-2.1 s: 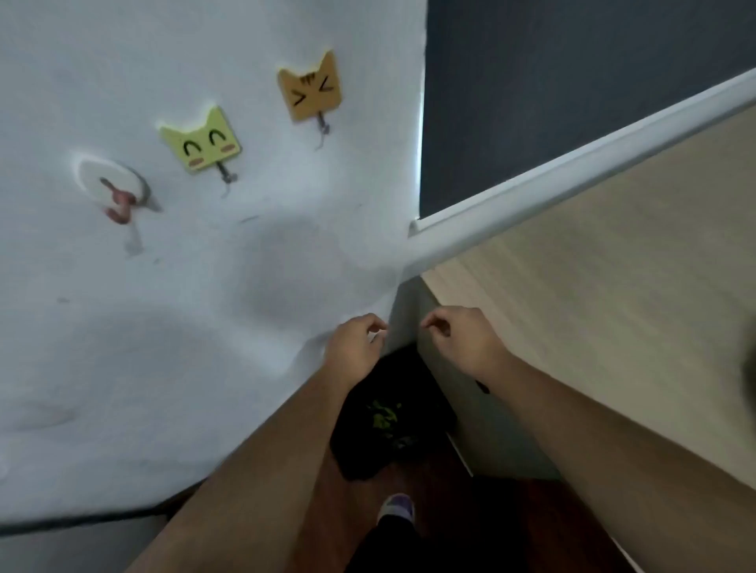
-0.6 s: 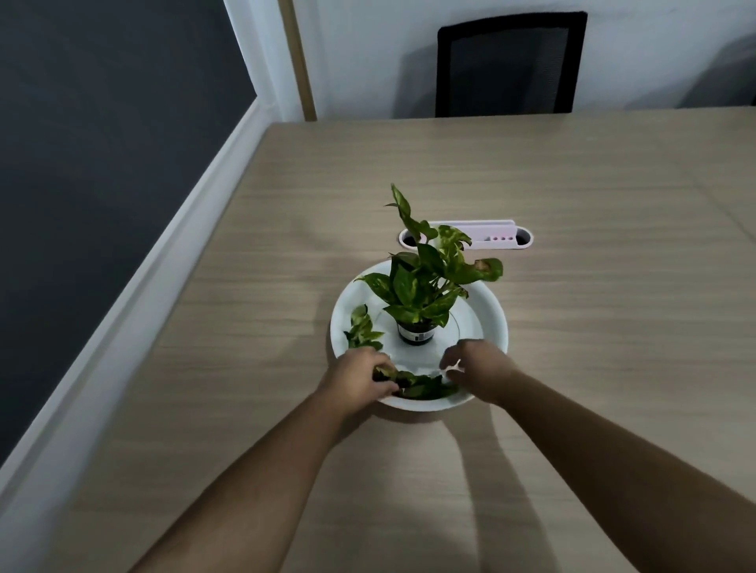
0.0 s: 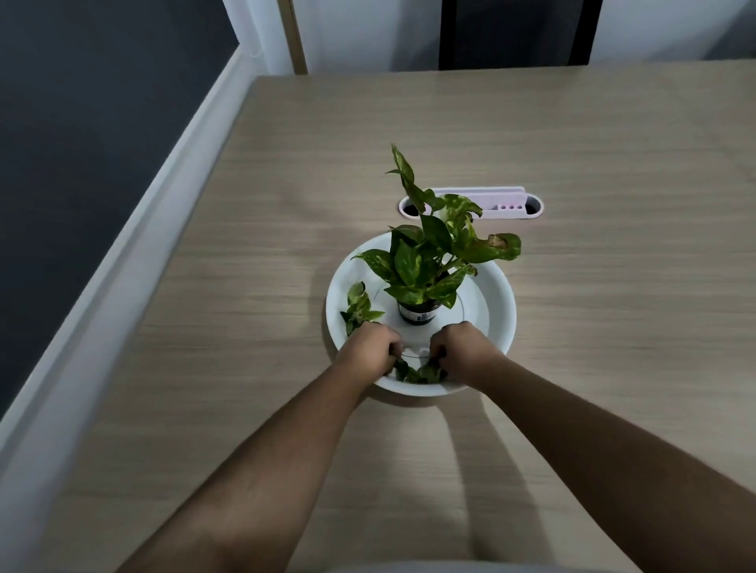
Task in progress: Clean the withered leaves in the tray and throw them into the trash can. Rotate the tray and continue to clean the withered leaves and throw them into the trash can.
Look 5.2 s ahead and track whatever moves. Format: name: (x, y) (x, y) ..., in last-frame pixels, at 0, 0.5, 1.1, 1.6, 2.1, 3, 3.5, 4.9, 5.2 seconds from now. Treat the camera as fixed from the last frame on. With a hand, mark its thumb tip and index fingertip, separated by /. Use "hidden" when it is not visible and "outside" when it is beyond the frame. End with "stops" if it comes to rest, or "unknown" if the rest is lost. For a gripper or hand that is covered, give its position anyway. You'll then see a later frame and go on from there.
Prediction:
bunch of withered leaves: (393, 357) (344, 362) outside outside outside hidden hidden hidden hidden
bunch of withered leaves: (433, 370) (399, 372) outside outside outside hidden hidden hidden hidden
cluster of yellow-green leaves: (359, 312) (359, 312) (359, 312) (359, 312) (359, 312) (359, 312) (378, 343) (411, 357) (421, 362)
dark green loose leaf: (412, 376) (412, 376) (412, 376) (412, 376) (412, 376) (412, 376) (446, 374) (462, 359) (459, 358)
left hand: (387, 360)/(398, 359) (335, 360)/(348, 355) outside outside outside (379, 387)/(384, 362) (391, 391)/(385, 368) (422, 373)/(426, 342) (410, 371)/(420, 366)
right hand: (446, 358)/(433, 360) (408, 354)/(391, 356) outside outside outside (471, 394)/(460, 380) (514, 344)/(485, 335) (457, 357)/(468, 343) (464, 357)/(463, 344)

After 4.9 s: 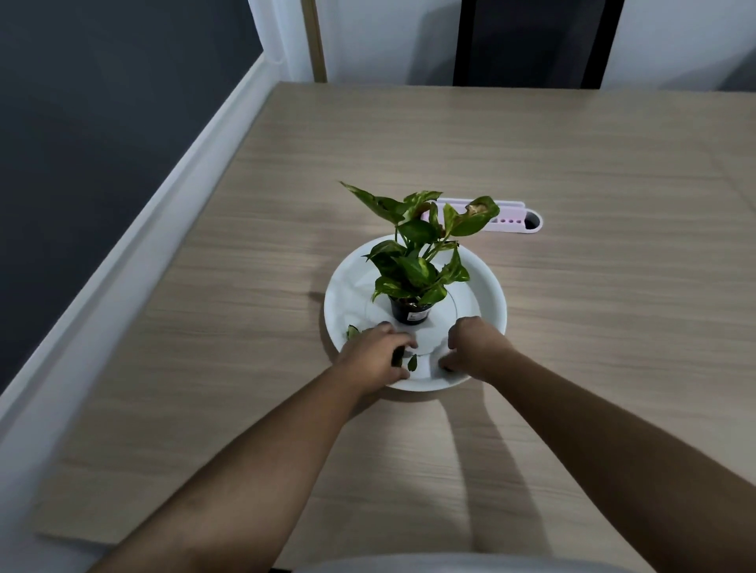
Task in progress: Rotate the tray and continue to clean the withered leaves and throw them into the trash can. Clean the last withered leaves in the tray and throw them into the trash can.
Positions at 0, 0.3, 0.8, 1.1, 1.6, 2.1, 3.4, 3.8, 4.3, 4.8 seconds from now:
cluster of yellow-green leaves: (398, 356) (407, 362) (396, 351) (364, 337) outside outside hidden hidden hidden hidden
dark green loose leaf: (449, 363) (447, 362) (462, 337) (449, 346) (156, 521) outside hidden hidden hidden hidden
small green leaf scrap: (352, 333) (352, 333) (352, 333) (352, 333) (352, 333) (352, 333) (352, 333) (356, 335) (358, 328) (319, 325)
left hand: (408, 372)/(415, 343) (398, 370)/(407, 366) (396, 359)/(404, 360) (367, 351)/(372, 349) outside outside (345, 373)/(343, 369) (364, 344)/(354, 328) (348, 333)/(357, 332) (322, 332)/(332, 328)
right hand: (444, 360)/(457, 347) (452, 361)/(452, 348) (470, 339)/(460, 340) (456, 351)/(445, 349) (159, 538)/(154, 542) outside (422, 366)/(411, 370) (374, 353)/(375, 339) (376, 343)/(372, 339) (387, 346)/(383, 346)

